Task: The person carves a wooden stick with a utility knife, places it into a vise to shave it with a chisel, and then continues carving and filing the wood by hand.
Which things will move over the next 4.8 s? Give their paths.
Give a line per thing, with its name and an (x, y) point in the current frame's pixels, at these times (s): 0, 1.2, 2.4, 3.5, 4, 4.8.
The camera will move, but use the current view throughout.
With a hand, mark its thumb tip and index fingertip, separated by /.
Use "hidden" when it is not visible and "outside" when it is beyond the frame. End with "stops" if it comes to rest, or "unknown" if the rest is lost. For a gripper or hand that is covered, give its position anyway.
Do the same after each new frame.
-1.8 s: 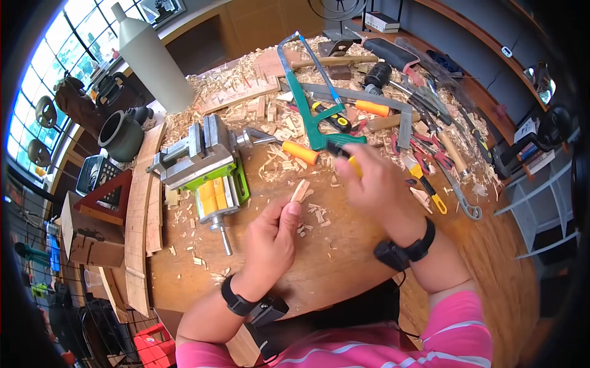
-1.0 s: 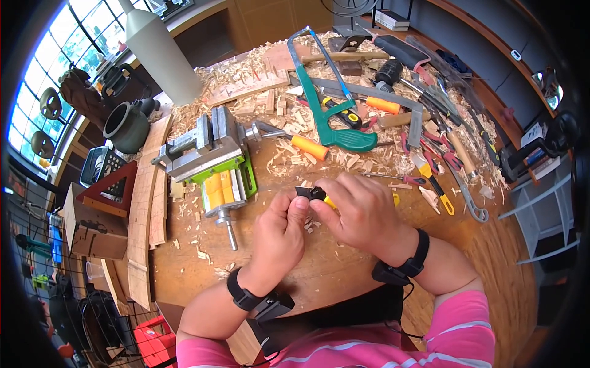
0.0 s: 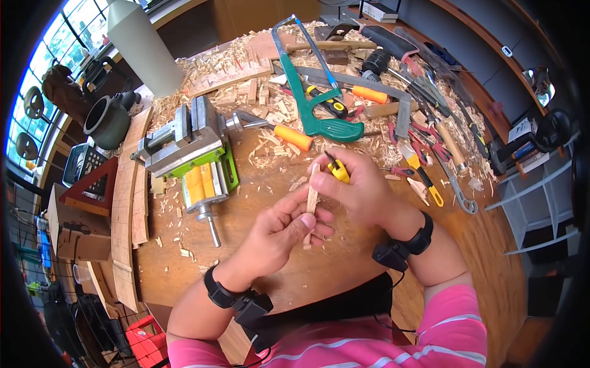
small carved wooden stick: (312, 201) (292, 181) (301, 181) (318, 199) (309, 207) (302, 180)
yellow and black utility knife: (340, 172) (315, 202) (321, 198) (357, 153) (337, 181) (347, 168)
left hand: (311, 216)/(320, 186) (297, 223)/(297, 175) (300, 223)/(321, 201) (290, 214)/(295, 201) (283, 208)/(284, 199) (282, 197)/(273, 184)
right hand: (312, 179)/(313, 172) (300, 214)/(302, 194) (305, 210)/(310, 181) (330, 153)/(338, 143) (323, 196)/(330, 177) (327, 179)/(328, 162)

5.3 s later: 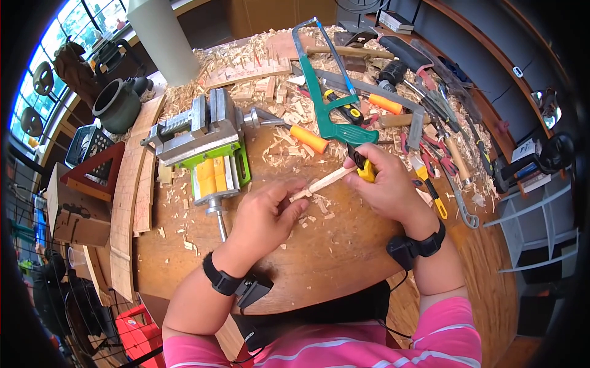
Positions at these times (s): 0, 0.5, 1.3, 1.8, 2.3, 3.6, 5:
small carved wooden stick: (323, 182) (322, 176) (330, 174) (330, 172) (331, 171) (331, 173) (324, 174)
yellow and black utility knife: (365, 169) (378, 166) (340, 181) (338, 181) (336, 178) (332, 186) (322, 199)
left hand: (306, 205)/(302, 183) (307, 209)/(307, 195) (310, 210)/(321, 184) (314, 207)/(324, 186) (314, 205)/(322, 185) (309, 206)/(321, 182) (311, 204)/(313, 185)
right hand: (347, 176)/(350, 165) (351, 170)/(357, 145) (335, 186)/(333, 189) (330, 185)/(331, 193) (331, 183)/(328, 187) (331, 193)/(328, 195) (323, 206)/(323, 200)

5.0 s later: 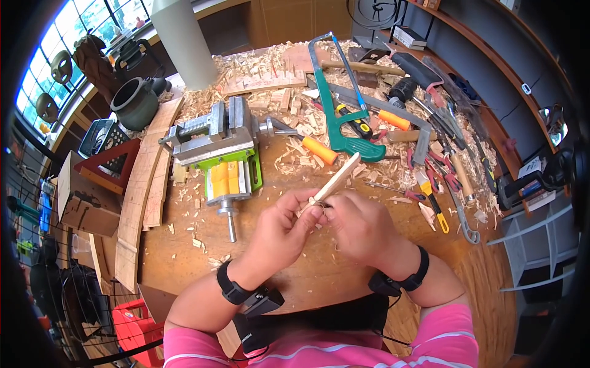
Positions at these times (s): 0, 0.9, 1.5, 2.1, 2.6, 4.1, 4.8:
small carved wooden stick: (332, 183) (337, 184) (337, 183) (336, 188) (332, 192) (309, 181) (317, 181)
yellow and black utility knife: (328, 206) (330, 203) (328, 205) (375, 185) (367, 195) (352, 193) (362, 197)
left hand: (318, 210)/(321, 193) (323, 218)/(322, 197) (323, 219)/(323, 198) (315, 214)/(318, 192) (316, 213)/(315, 189) (316, 215)/(304, 179) (305, 204)/(303, 193)
right hand: (329, 213)/(329, 207) (327, 208)/(325, 202) (330, 207)/(326, 204) (356, 172)/(353, 176) (348, 180)/(346, 178) (337, 197)/(340, 177) (362, 178)/(343, 177)

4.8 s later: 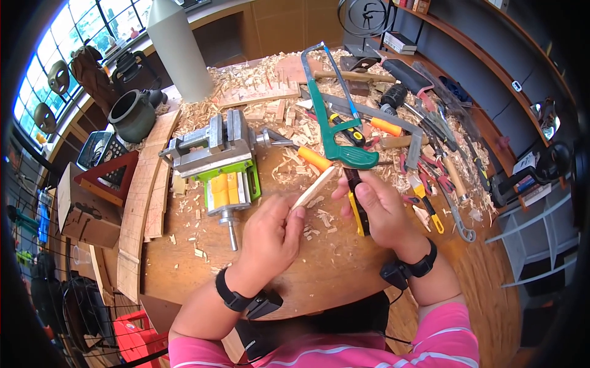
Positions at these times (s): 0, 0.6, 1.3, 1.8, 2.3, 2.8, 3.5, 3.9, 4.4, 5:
small carved wooden stick: (313, 190) (317, 210) (323, 204) (324, 195) (325, 200) (327, 199) (326, 196) (326, 199) (328, 199) (331, 196)
yellow and black utility knife: (357, 202) (346, 214) (350, 213) (332, 227) (340, 211) (330, 220) (337, 192) (333, 199) (328, 207) (333, 202)
left hand: (303, 211)/(301, 201) (320, 227)/(318, 207) (323, 225)/(321, 207) (325, 219)/(326, 200) (326, 222)/(326, 202) (326, 222)/(324, 204) (318, 220)/(326, 201) (320, 224)/(325, 206) (319, 223)/(324, 212) (321, 221)/(327, 211)
right hand: (356, 184)/(338, 185) (340, 192)/(339, 213) (344, 187)/(340, 209) (322, 204)/(319, 219) (334, 193)/(333, 209) (323, 211)/(321, 221) (339, 199)/(336, 198) (329, 207)/(333, 208) (325, 217)/(328, 215) (329, 212)/(331, 210)

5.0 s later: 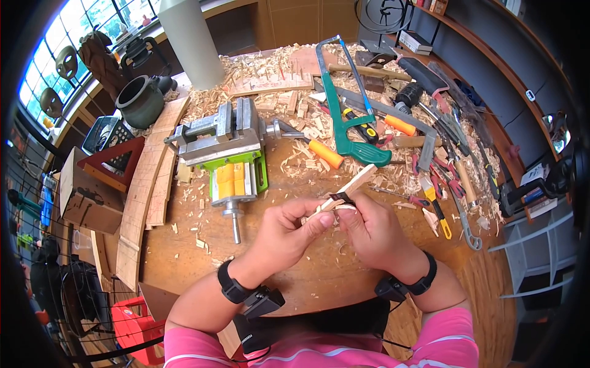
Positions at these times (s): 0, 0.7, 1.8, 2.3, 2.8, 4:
small carved wooden stick: (342, 193) (343, 191) (346, 197) (349, 195) (348, 188) (314, 176)
left hand: (330, 219)/(336, 208) (326, 215)/(331, 197) (319, 217)/(325, 197) (323, 215)/(334, 206) (319, 208)/(334, 198) (310, 203)/(320, 196)
right hand: (339, 210)/(340, 207) (346, 205)/(342, 198) (339, 210)/(337, 199) (335, 212)/(335, 203) (338, 202)/(338, 198) (340, 212)/(336, 182)

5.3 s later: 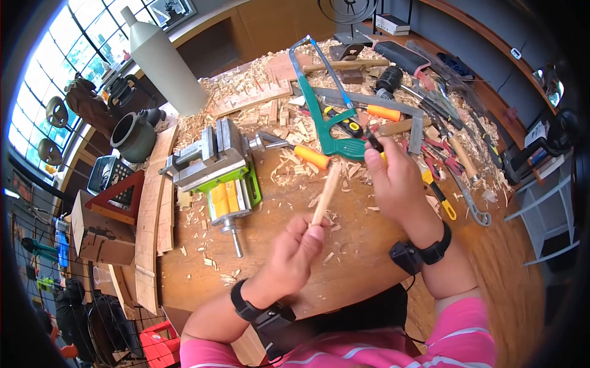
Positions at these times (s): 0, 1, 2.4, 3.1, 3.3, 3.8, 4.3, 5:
small carved wooden stick: (325, 196) (307, 190) (308, 191) (309, 192) (311, 193) (305, 194) (311, 192) (317, 205)
yellow and black utility knife: (381, 154) (326, 220) (327, 207) (322, 218) (324, 218) (337, 196) (325, 216) (370, 154)
left hand: (322, 231)/(329, 225) (310, 223)/(313, 210) (302, 210)/(312, 205) (306, 220)/(312, 201) (308, 218)/(313, 204) (307, 214)/(314, 204) (311, 220)/(317, 211) (311, 219)/(310, 220)
right hand: (368, 153)/(372, 145) (316, 225)/(318, 206) (319, 212)/(321, 195) (314, 227)/(317, 210) (315, 226)/(318, 209) (324, 202)/(331, 187) (315, 222)/(321, 208) (357, 157)/(367, 153)

